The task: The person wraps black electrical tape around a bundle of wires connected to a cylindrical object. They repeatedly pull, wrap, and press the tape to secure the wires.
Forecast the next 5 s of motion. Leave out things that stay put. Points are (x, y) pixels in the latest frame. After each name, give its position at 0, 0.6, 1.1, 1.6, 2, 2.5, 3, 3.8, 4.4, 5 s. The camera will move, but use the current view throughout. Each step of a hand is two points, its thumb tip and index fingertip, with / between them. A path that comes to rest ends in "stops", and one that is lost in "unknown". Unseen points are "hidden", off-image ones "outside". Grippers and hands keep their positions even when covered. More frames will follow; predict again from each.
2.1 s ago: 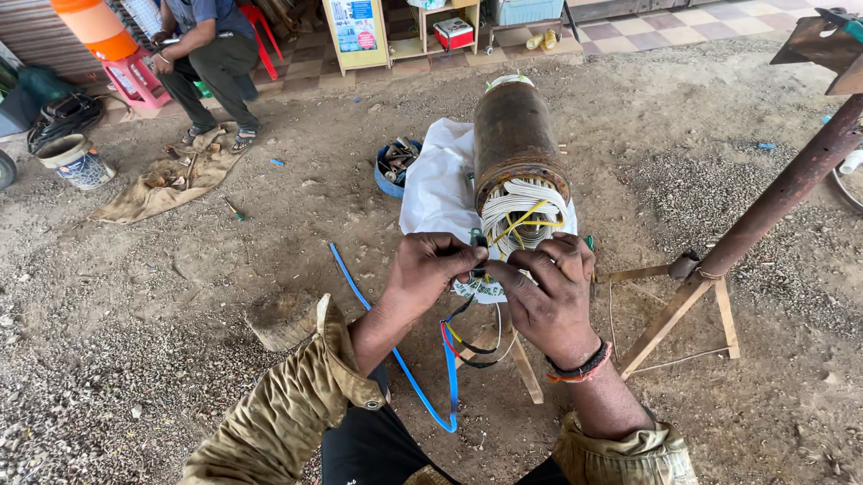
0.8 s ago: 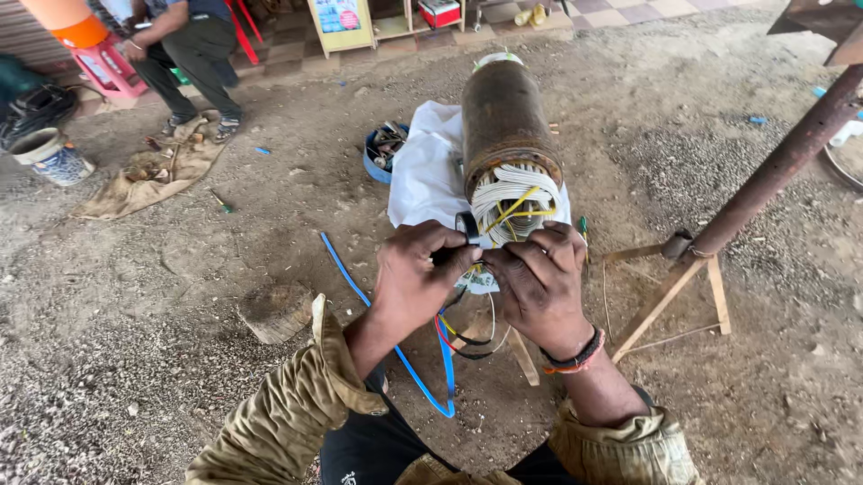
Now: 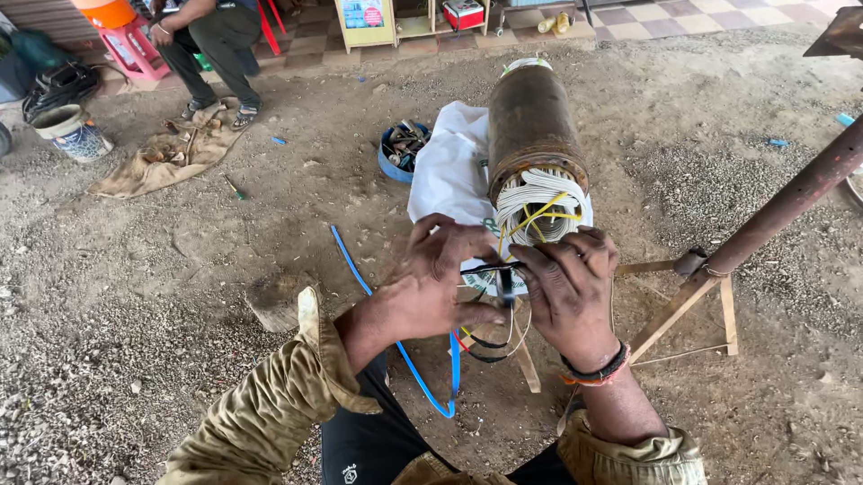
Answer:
black electrical tape roll: (506, 283) (493, 233) (487, 240) (511, 293) (499, 241) (490, 248) (505, 286) (500, 235) (497, 275) (523, 289)
left hand: (498, 320)/(487, 235) (501, 262)/(486, 255) (491, 251)/(483, 259) (495, 319)/(493, 260) (508, 273)/(496, 259) (494, 252)/(492, 261) (506, 327)/(503, 248) (511, 265)/(497, 256) (494, 251)/(477, 250) (497, 295)/(505, 273)
right hand: (517, 271)/(512, 252) (510, 272)/(514, 258) (508, 275)/(504, 262) (519, 271)/(514, 253) (517, 272)/(519, 258) (514, 275)/(511, 261) (533, 270)/(521, 255) (527, 271)/(527, 259) (525, 280)/(508, 263) (537, 279)/(527, 260)

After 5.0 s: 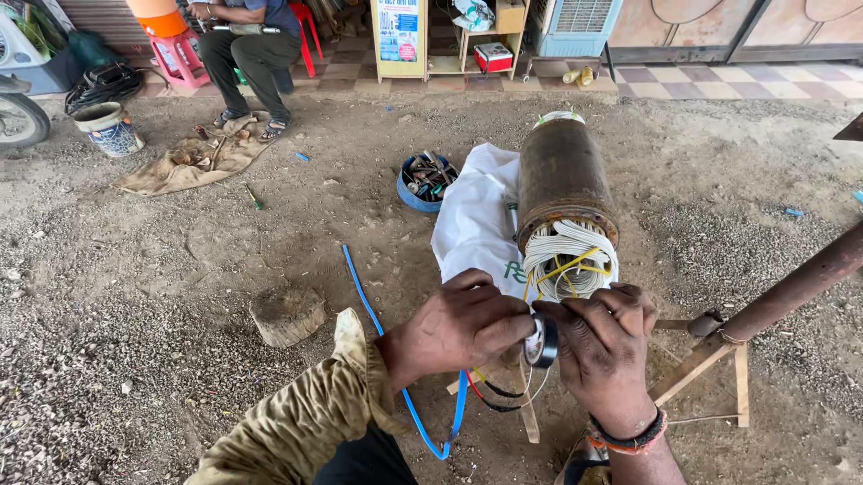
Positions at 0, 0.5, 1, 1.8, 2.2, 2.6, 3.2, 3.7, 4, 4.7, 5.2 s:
black electrical tape roll: (541, 339) (514, 284) (514, 320) (505, 286) (503, 314) (514, 352) (505, 287) (495, 327) (512, 350) (502, 288) (500, 330)
left hand: (512, 342)/(525, 322) (520, 311)/(510, 304) (519, 366)/(509, 283) (510, 314)/(497, 310) (496, 297)/(475, 315) (505, 378)/(506, 316) (509, 316)/(499, 309) (497, 297)/(487, 296) (501, 385)/(496, 306) (507, 318)/(494, 309) (498, 302)/(493, 306)
right hand: (555, 331)/(547, 310) (534, 329)/(538, 311) (538, 331)/(525, 312) (529, 335)/(526, 317) (525, 337)/(521, 314) (529, 335)/(524, 312) (530, 333)/(526, 315) (532, 343)/(513, 318) (533, 335)/(523, 311) (530, 339)/(523, 318) (533, 339)/(510, 319)

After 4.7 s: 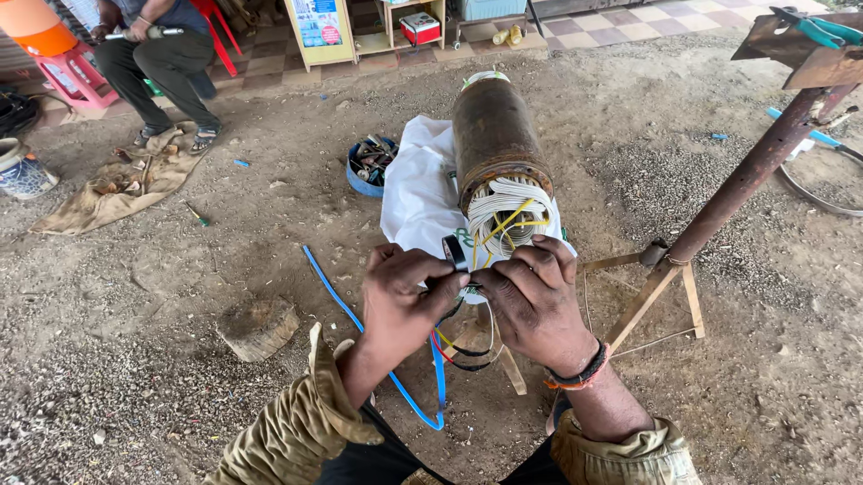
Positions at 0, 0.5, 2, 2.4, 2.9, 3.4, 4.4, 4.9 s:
black electrical tape roll: (454, 253) (462, 294) (437, 274) (430, 313) (419, 267) (455, 270) (456, 252) (461, 265)
left hand: (464, 281)/(451, 275) (455, 268)/(452, 273) (420, 283)/(410, 265) (428, 315)/(411, 285) (426, 289)/(415, 276) (435, 269)/(426, 249) (464, 279)/(452, 274) (470, 317)/(440, 253)
right hand: (489, 296)/(479, 278) (493, 295)/(467, 281) (468, 301)/(444, 287) (454, 308)/(440, 278) (447, 299)/(447, 280) (481, 297)/(460, 277) (491, 295)/(482, 275) (490, 291)/(484, 272)

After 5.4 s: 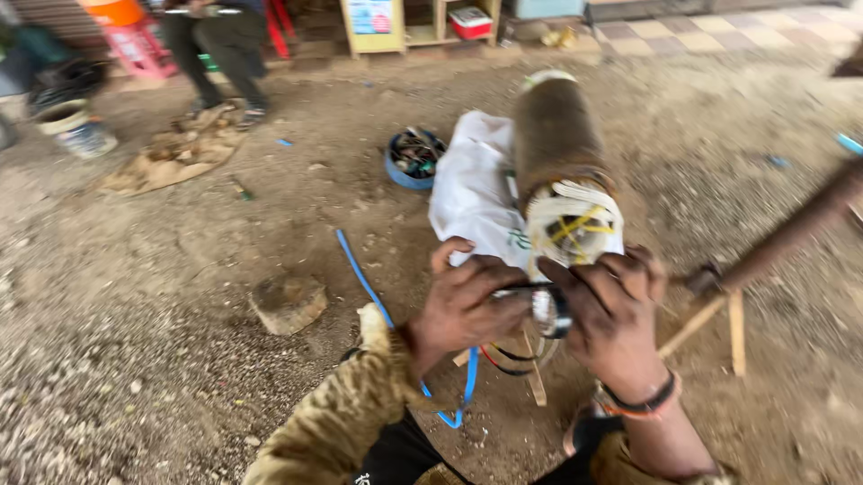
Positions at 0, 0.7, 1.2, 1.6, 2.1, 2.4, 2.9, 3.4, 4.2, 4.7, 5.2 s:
black electrical tape roll: (552, 311) (532, 257) (574, 313) (543, 253) (541, 284) (542, 327) (514, 267) (533, 324) (537, 283) (567, 312) (545, 269)
wire bundle with blue cable: (494, 353) (500, 347) (505, 348) (511, 356) (507, 358) (504, 357) (494, 347) (505, 360) (501, 343) (511, 352) (506, 349)
left hand: (523, 306)/(524, 297) (534, 274)/(509, 247) (533, 300)/(556, 302) (554, 283)/(544, 278) (543, 343)/(525, 279) (525, 320)/(520, 308) (524, 289)/(518, 290) (529, 357)/(518, 294) (542, 282)/(526, 276) (551, 318)/(554, 297) (550, 280)/(535, 267)
right hand: (575, 301)/(550, 265) (555, 288)/(563, 259) (588, 287)/(567, 267) (574, 289)/(574, 274) (563, 300)/(555, 278) (552, 304)/(544, 277) (549, 306)/(540, 287) (558, 307)/(546, 281) (565, 295)/(561, 276) (581, 288)/(578, 271) (565, 296)/(565, 277)

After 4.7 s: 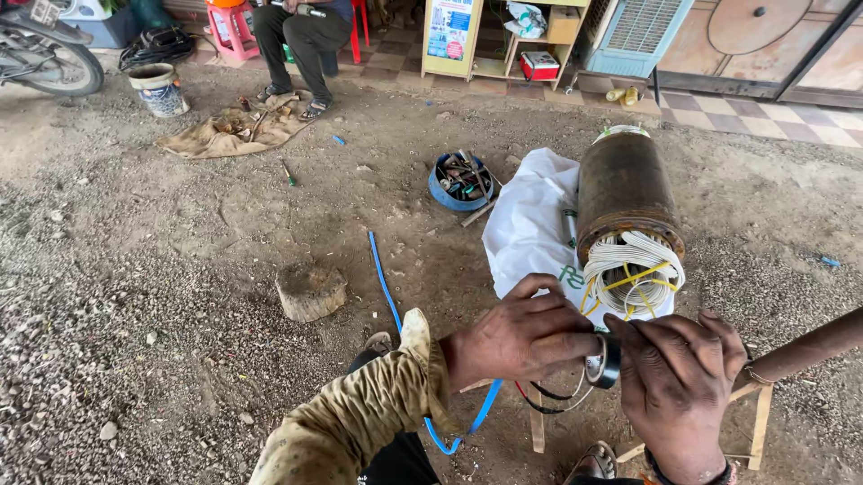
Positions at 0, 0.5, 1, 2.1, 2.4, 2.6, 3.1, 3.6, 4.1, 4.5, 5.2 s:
black electrical tape roll: (603, 361) (586, 312) (571, 369) (590, 369) (600, 307) (587, 298) (597, 363) (575, 306) (582, 374) (575, 312) (579, 374)
left hand: (583, 363)/(593, 343) (591, 324)/(575, 309) (557, 364)/(564, 345) (569, 388)/(571, 338) (602, 343)/(594, 328) (593, 325)/(584, 320) (582, 400)/(584, 335) (580, 332)/(574, 327) (575, 410)/(567, 339) (581, 342)/(573, 333) (576, 374)/(572, 340)
right hand: (620, 340)/(621, 322) (603, 344)/(607, 325) (590, 356)/(588, 332) (610, 354)/(601, 327) (617, 350)/(622, 332) (610, 349)/(613, 331) (624, 349)/(613, 326) (601, 359)/(600, 340) (608, 362)/(597, 336) (598, 362)/(603, 347) (605, 368)/(598, 345)

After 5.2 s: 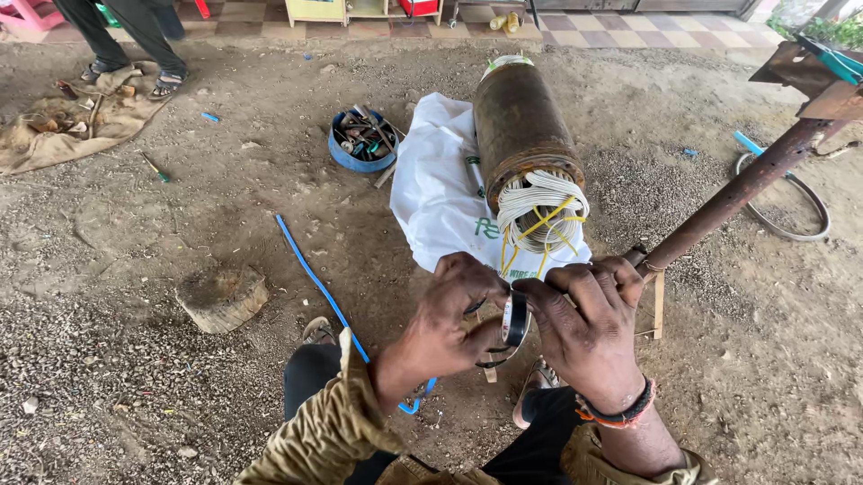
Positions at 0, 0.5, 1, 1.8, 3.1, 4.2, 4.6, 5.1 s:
black electrical tape roll: (514, 318) (497, 263) (512, 319) (494, 310) (505, 325) (509, 324) (501, 290) (504, 266)
wire bundle with blue cable: (485, 353) (470, 345) (470, 341) (467, 340) (470, 341) (479, 348) stops
left hand: (511, 318)/(501, 288) (505, 283)/(497, 285) (514, 341)/(494, 290) (492, 284)/(479, 261) (510, 375)/(484, 300) (513, 369)/(511, 289) (512, 315)/(498, 294) (516, 291)/(507, 282)
right hand: (536, 304)/(526, 286) (531, 303)/(519, 288) (536, 303)/(521, 285) (530, 316)/(503, 289) (540, 313)/(527, 286) (544, 315)/(538, 292) stops

